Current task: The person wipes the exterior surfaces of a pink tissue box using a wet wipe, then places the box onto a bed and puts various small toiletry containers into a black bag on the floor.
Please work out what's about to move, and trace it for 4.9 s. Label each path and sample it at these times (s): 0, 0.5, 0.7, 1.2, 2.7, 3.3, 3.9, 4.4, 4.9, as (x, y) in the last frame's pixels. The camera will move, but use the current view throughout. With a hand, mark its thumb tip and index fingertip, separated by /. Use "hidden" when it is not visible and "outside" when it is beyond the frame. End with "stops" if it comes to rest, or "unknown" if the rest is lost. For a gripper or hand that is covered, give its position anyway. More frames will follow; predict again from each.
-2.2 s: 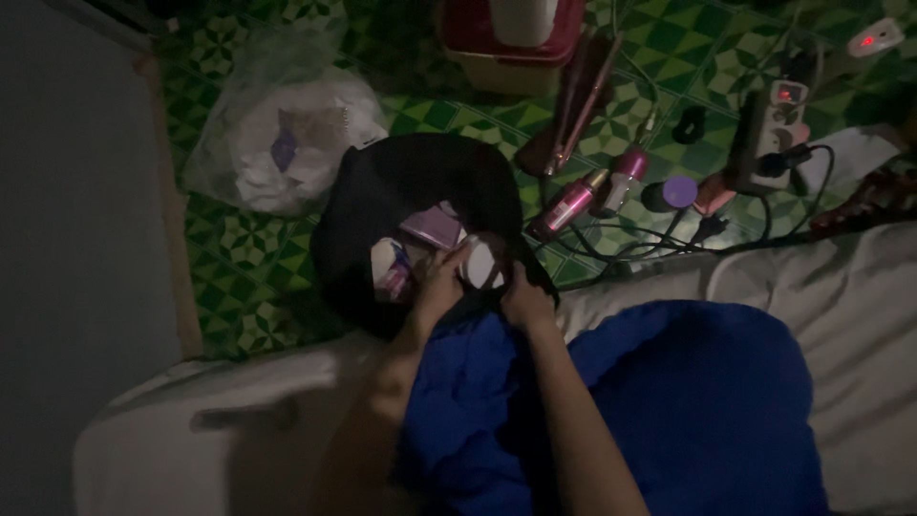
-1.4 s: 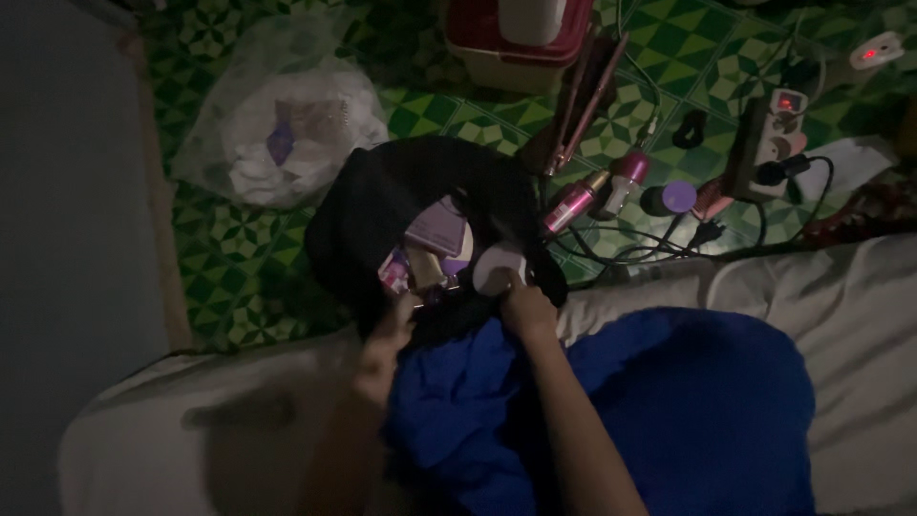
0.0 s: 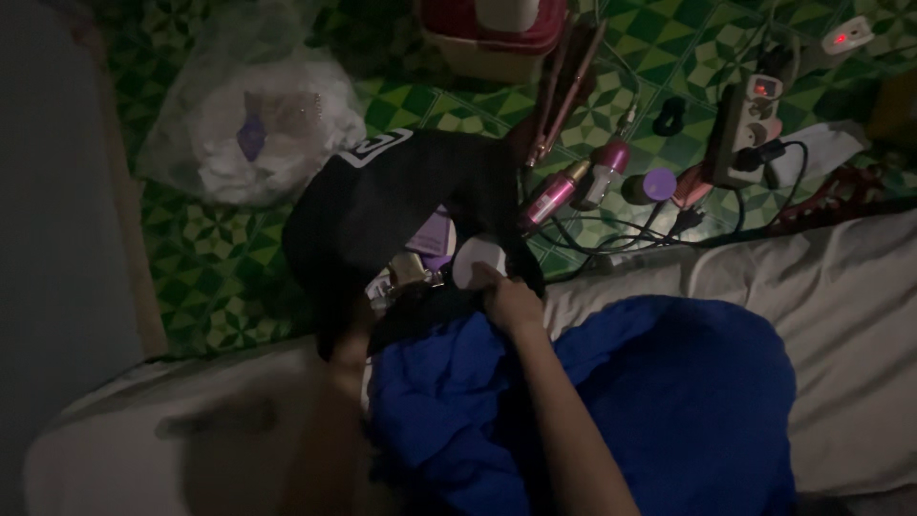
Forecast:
black bag with white print: (405, 229) (405, 237) (403, 242) (400, 236) (391, 218) (386, 231) (382, 240) stops
round white jar: (479, 264) (482, 265) (484, 266) (473, 264) (464, 258) (441, 258) stops
flat lilac box: (433, 234) (433, 234) (433, 234) (433, 234) (455, 241) (397, 280) (402, 282) (406, 283) (426, 282)
gold lotion tube: (408, 269) (408, 269) (408, 269) (408, 269) hidden hidden (379, 268) hidden hidden
left hand: (392, 292)/(370, 267) (380, 280)/(370, 262) (364, 253)/(357, 241) (356, 221)/(355, 214) (410, 232)/(391, 199) (365, 258)/(380, 239) (343, 282)/(357, 260) (367, 255)/(373, 229) (369, 303)/(377, 290)
right hand: (490, 289)/(483, 263) (484, 298)/(479, 267) (483, 298)/(481, 266) (482, 300)/(475, 274) (474, 293)/(463, 269) (469, 287)/(463, 266) stops

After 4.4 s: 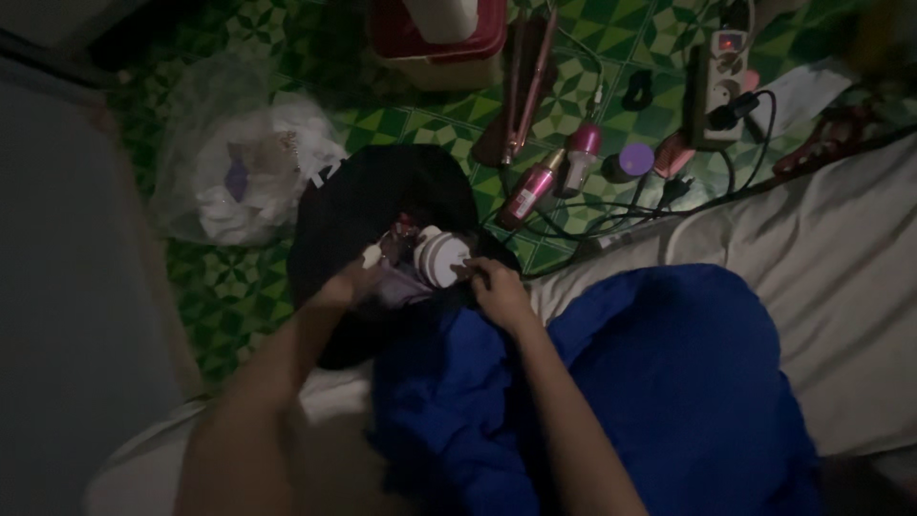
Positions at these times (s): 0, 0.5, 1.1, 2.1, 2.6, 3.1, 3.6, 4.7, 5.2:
black bag with white print: (390, 249) (390, 253) (382, 254) (358, 266) (362, 269) (363, 259) (361, 259) (352, 244) (361, 250)
round white jar: (443, 259) (446, 261) (447, 263) (430, 270) (424, 264) (424, 264) (424, 264) (424, 264) hidden
flat lilac box: (400, 287) (406, 267) stops
gold lotion tube: hidden hidden (339, 293) (339, 293) (339, 293) (339, 293) (339, 293) (339, 293) (347, 266)
left hand: (383, 267)/(387, 242) (387, 312)/(396, 300) (335, 265)/(327, 272) (330, 275)/(317, 263) (311, 232)/(297, 209) (320, 217)/(306, 190) (308, 177)/(305, 165) (331, 237)/(330, 221) (341, 244)/(349, 258)
right hand: (477, 280)/(468, 262) (473, 278)/(465, 259) (468, 306)/(444, 304) (465, 279)/(453, 253) (474, 278)/(461, 249) (466, 273)/(457, 249) (462, 272)/(452, 250) (466, 268)/(459, 226) (469, 270)/(456, 226)

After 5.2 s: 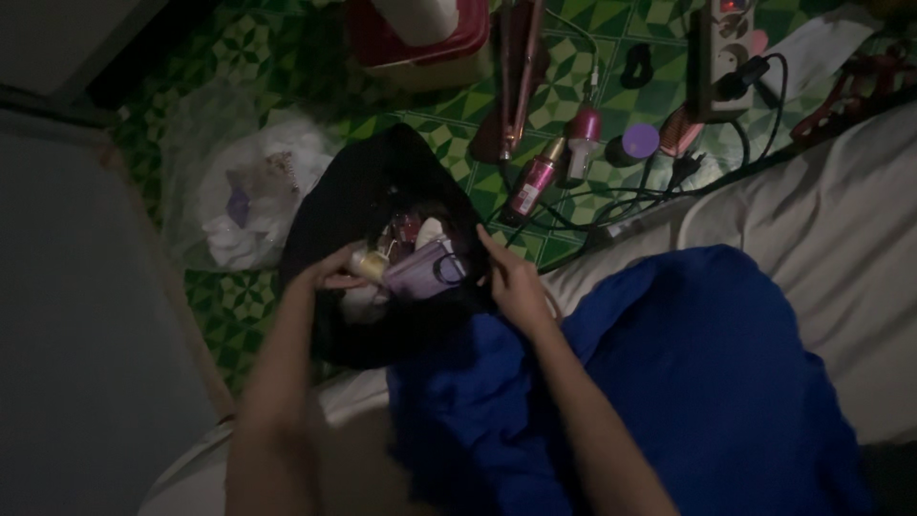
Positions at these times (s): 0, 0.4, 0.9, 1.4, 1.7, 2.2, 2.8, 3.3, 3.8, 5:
black bag with white print: (384, 251) (381, 244) (397, 241) (396, 242) (399, 236) (391, 230) (379, 267) (450, 253) hidden hidden
flat lilac box: (424, 269) (424, 269) (424, 269) (424, 269) (423, 257) (422, 244) (439, 287) hidden hidden hidden
gold lotion tube: (371, 267) (393, 239) hidden hidden hidden hidden hidden hidden hidden hidden
clear bottle with purple cap: hidden hidden hidden hidden hidden hidden hidden (616, 293) outside outside
left hand: (365, 244)/(374, 258) (369, 263)/(386, 277) (371, 279)/(383, 288) (366, 278)/(369, 287) (359, 239)/(371, 255) (381, 253)/(383, 260) (381, 286)/(371, 277) (610, 340)/(611, 255) outside outside
right hand: (496, 267)/(479, 222) (492, 264)/(476, 219) (500, 259)/(482, 216) (498, 281)/(460, 245) (499, 285)/(458, 267) (476, 293)/(467, 276) (477, 303)/(460, 293) (628, 320)/(649, 254) outside unknown

